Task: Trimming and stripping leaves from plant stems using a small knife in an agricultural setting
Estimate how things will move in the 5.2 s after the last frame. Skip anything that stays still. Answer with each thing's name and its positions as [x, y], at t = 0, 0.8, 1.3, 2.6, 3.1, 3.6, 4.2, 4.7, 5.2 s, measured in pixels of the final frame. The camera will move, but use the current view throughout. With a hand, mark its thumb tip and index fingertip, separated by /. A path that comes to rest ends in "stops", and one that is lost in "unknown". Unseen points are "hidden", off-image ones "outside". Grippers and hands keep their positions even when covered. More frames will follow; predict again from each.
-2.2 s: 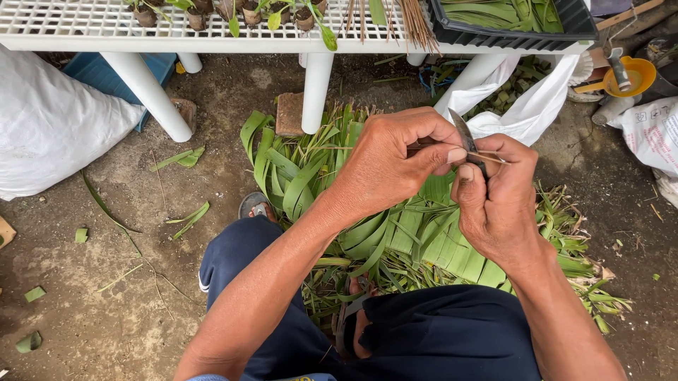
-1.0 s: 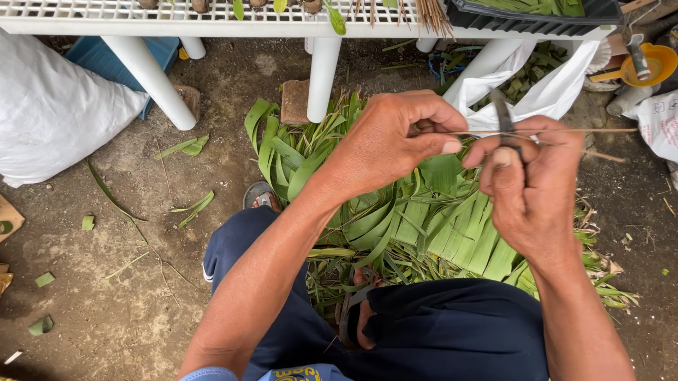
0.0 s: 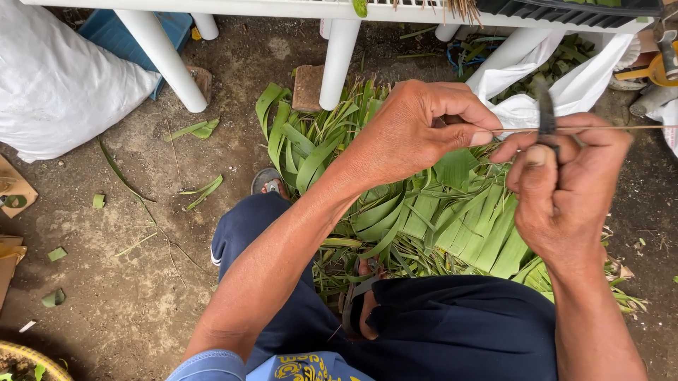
small curved knife with black handle: [547, 125] [564, 98] [438, 125] outside outside outside outside outside outside
thin brown stick: [583, 128] [463, 31] [372, 62] outside hidden hidden hidden hidden hidden
left hand: [487, 130]/[501, 134] [444, 73]/[447, 59] [360, 17]/outside outside outside outside outside outside outside
right hand: [536, 146]/[555, 143] [518, 98]/[510, 110] [406, 141]/[398, 137] outside/[489, 3] outside outside outside outside outside

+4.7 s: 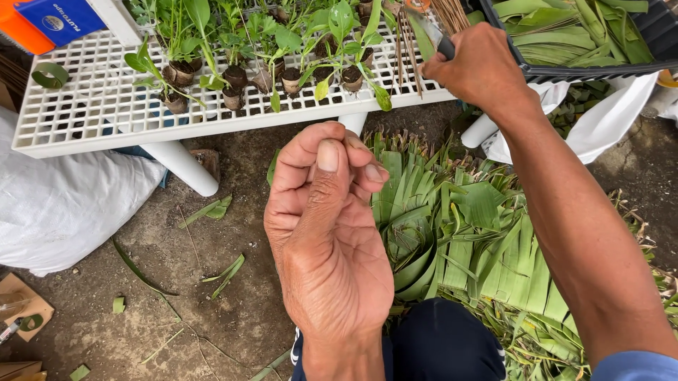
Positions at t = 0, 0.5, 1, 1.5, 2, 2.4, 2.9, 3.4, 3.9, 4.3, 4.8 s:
small curved knife with black handle: [444, 44] [434, 65] [470, 68] [511, 126] [548, 180] [612, 214] [587, 273] [548, 278] [545, 274] [544, 275] [536, 292]
thin brown stick: hidden hidden [419, 61] [445, 83] [472, 118] [523, 134] [495, 148] [385, 180] [380, 183] [391, 208] [379, 206]
left hand: [329, 157]/[337, 140] [332, 159]/[336, 137] [300, 161]/[303, 137] [295, 163]/[294, 136] [332, 169]/[326, 141] [363, 154]/[358, 132] [422, 191]/[404, 126] [353, 173]/[323, 141] [363, 176]/[358, 164] [340, 179]/[338, 154] [355, 181]/[349, 173]
right hand: [425, 71]/[440, 83] [419, 101]/[434, 99] [437, 102]/[447, 96] [484, 154]/[475, 150] [522, 202]/[504, 195] [581, 238]/[552, 226] [552, 290]/[531, 271] [522, 298]/[507, 275] [518, 294]/[504, 275] [520, 299]/[503, 283] [521, 317]/[499, 303]

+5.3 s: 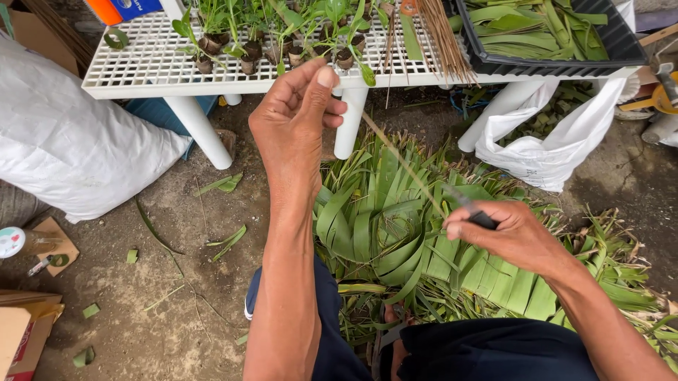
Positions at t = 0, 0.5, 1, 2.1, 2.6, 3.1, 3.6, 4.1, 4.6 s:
small curved knife with black handle: [474, 213] [485, 74] [454, 59] [423, 25] [431, 23] [405, 50] [412, 56] [449, 70] [496, 206]
thin brown stick: [366, 116] [457, 33] hidden hidden hidden hidden hidden hidden hidden
thin brown stick: hidden hidden hidden hidden hidden hidden [390, 48] [409, 56] [451, 114]
left hand: [325, 77]/[321, 65] [309, 73]/[320, 67] [279, 57]/[291, 56] [302, 50]/[314, 43] [293, 50]/[307, 44] [284, 51]/[298, 44] [279, 51]/[294, 46] [265, 47]/[278, 43] [331, 82]/[338, 79]
right hand: [459, 229]/[448, 223] [475, 85]/[477, 85] [447, 65]/[466, 68] [419, 50]/[435, 46] [424, 41]/[439, 44] [385, 69]/[403, 87] [395, 80]/[405, 85] [431, 94]/[428, 106] [473, 225]/[467, 233]

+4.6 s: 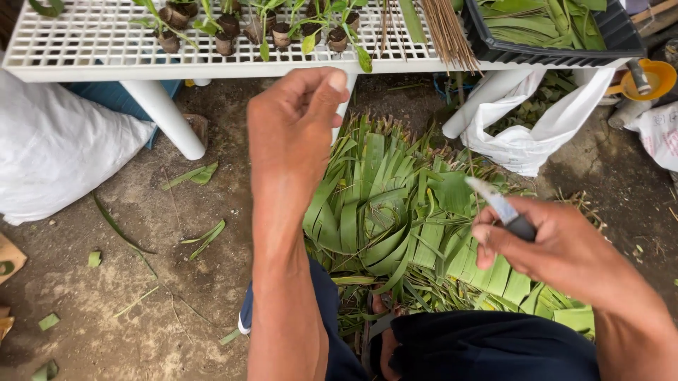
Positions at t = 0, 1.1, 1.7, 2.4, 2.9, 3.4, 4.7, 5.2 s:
small curved knife with black handle: [512, 219] [522, 206] [510, 71] outside outside [447, 3] [433, 19] [423, 19]
thin brown stick: [464, 116] [366, 110] [475, 36] hidden hidden hidden hidden hidden
left hand: [338, 82]/[344, 77] [338, 66]/[340, 49] [304, 57]/[310, 42] [280, 44]/[292, 35] [273, 41]/[289, 35] [283, 43]/[299, 37] [292, 48]/[307, 39] [286, 49]/[301, 40]
right hand: [487, 239]/[478, 247] [491, 226]/[481, 222] [490, 89]/[495, 81] [397, 16]/[413, 19] [402, 28]/[411, 11] [435, 40]/[443, 33] [420, 43]/[433, 53] [417, 51]/[428, 58]

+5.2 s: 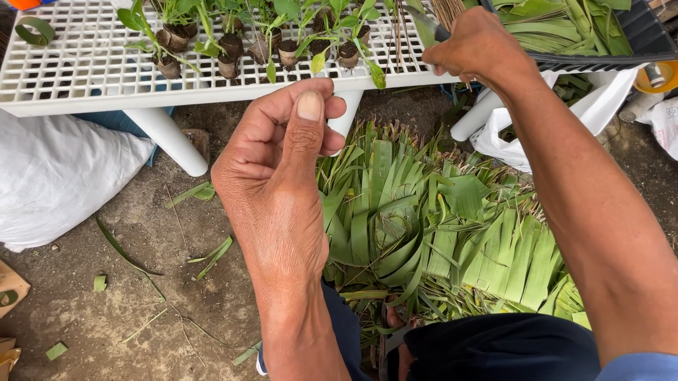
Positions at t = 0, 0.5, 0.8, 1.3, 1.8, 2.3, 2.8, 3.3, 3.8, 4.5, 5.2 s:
small curved knife with black handle: [438, 31] [467, 26] [430, 28] [412, 30] [455, 21] [429, 8] [457, 11] [450, 38] [471, 19] [420, 6] [455, 4]
left hand: [308, 104]/[322, 87] [301, 103]/[315, 91] [311, 102]/[325, 87] [306, 102]/[321, 85] [300, 102]/[318, 87] [320, 95]/[336, 81] [307, 99]/[324, 85] [308, 99]/[326, 86] [308, 100]/[325, 85] [325, 95]/[341, 81] [292, 98]/[309, 84]
right hand: [430, 64]/[443, 72] [456, 61]/[478, 62] [417, 55]/[430, 65] [401, 68]/[415, 71] [439, 59]/[444, 61] [421, 44]/[427, 14] [446, 53]/[464, 61] [448, 80]/[471, 77] [461, 66]/[470, 67] [392, 39]/[425, 8] [440, 51]/[448, 46]

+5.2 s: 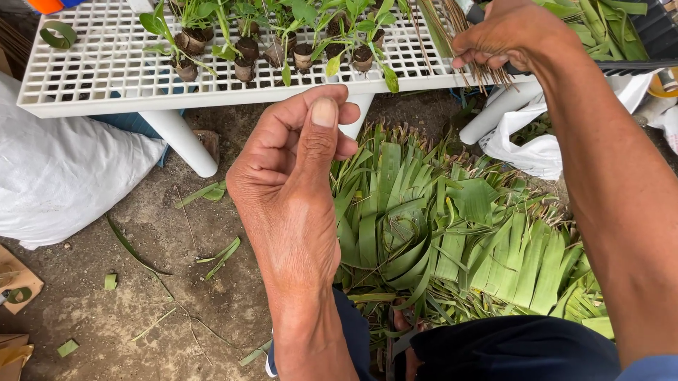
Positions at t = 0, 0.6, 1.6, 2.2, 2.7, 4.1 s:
small curved knife with black handle: [471, 11] [502, 29] [492, 39] [508, 46] [491, 69] [405, 38]
left hand: [323, 107]/[338, 93] [335, 111]/[347, 98] [341, 113]/[352, 101] [324, 114]/[332, 103] [348, 114]/[355, 102] [329, 109]/[338, 99]
right hand: [455, 57]/[463, 52] [484, 64]/[496, 66] [473, 65]/[487, 80] [489, 76]/[483, 71] [499, 82]/[485, 66] [409, 75]/[416, 68]

